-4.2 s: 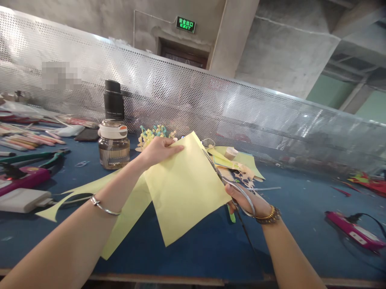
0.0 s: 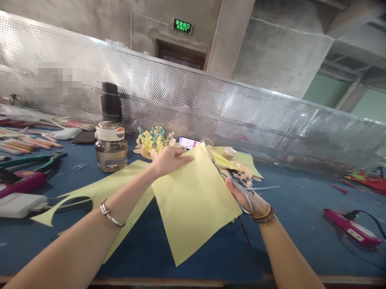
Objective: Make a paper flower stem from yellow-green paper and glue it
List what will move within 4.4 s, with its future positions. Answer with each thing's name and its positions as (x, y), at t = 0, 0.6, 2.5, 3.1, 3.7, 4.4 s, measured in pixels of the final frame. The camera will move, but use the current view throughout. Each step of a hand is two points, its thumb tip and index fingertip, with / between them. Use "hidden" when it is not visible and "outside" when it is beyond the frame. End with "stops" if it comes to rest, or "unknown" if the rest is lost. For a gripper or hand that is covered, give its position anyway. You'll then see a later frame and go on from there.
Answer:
square yellow-green paper sheet: (193, 203) (193, 204) (193, 211) (193, 212) (181, 211) (171, 218)
silver metal scissors: (224, 177) (224, 176) (223, 178) (223, 178) (223, 176) (238, 171)
left hand: (194, 158)/(176, 161) (193, 158)/(178, 163) (197, 160)/(188, 167) (197, 159)/(188, 167) (189, 159)/(183, 165) (218, 162)/(218, 160)
right hand: (225, 178)/(210, 171) (225, 180)/(209, 169) (223, 183)/(208, 176) (222, 184)/(207, 174) (223, 179)/(220, 195) (253, 169)/(234, 188)

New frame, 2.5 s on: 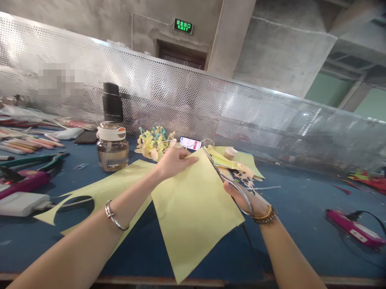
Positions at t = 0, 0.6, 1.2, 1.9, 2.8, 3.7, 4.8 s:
square yellow-green paper sheet: (194, 211) (194, 211) (183, 210) (173, 220) stops
silver metal scissors: (224, 178) (224, 178) (224, 176) (238, 171) hidden hidden (224, 175)
narrow yellow-green paper strip: hidden hidden hidden (211, 165) (186, 149) (203, 164) (216, 162)
left hand: (198, 160)/(189, 166) (198, 159)/(189, 166) (189, 159)/(184, 165) (218, 162)/(219, 160) (191, 146)/(191, 150) (202, 155)/(206, 156) (216, 167)/(217, 172)
right hand: (224, 183)/(209, 176) (223, 184)/(208, 174) (224, 178)/(221, 195) (254, 169)/(235, 188) (208, 159)/(206, 159) (215, 176)/(206, 176) (235, 163)/(244, 149)

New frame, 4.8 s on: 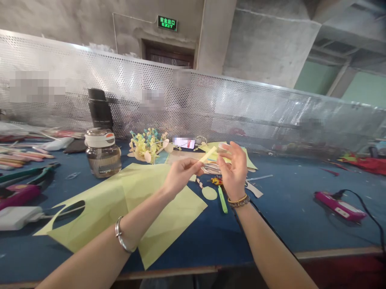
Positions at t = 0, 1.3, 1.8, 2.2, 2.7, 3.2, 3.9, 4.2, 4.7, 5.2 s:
left hand: (203, 163)/(205, 168) (201, 170)/(208, 163) (203, 164)/(203, 166) (203, 165)/(196, 160) (201, 166)/(201, 162) (203, 165)/(202, 163) (202, 162)/(202, 163) (201, 163)/(202, 162) (203, 165)/(202, 162) (200, 167)/(202, 157)
right hand: (220, 158)/(228, 144) (207, 164)/(207, 165) (207, 164)/(206, 164) (206, 165)/(205, 166) (205, 164)/(204, 167) (206, 163)/(204, 165) (205, 164)/(203, 163) (205, 164)/(203, 165) stops

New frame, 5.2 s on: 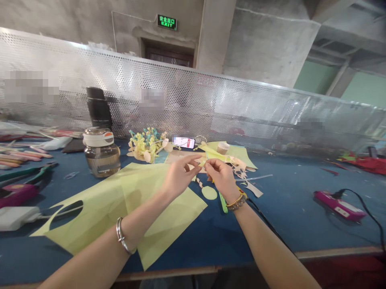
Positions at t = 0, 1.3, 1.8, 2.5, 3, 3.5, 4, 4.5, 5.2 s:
left hand: (200, 166)/(202, 156) (202, 165)/(204, 164) (202, 165)/(203, 165) (203, 165)/(202, 165) (204, 166)/(205, 165) (203, 164)/(202, 163) (203, 164)/(201, 166) stops

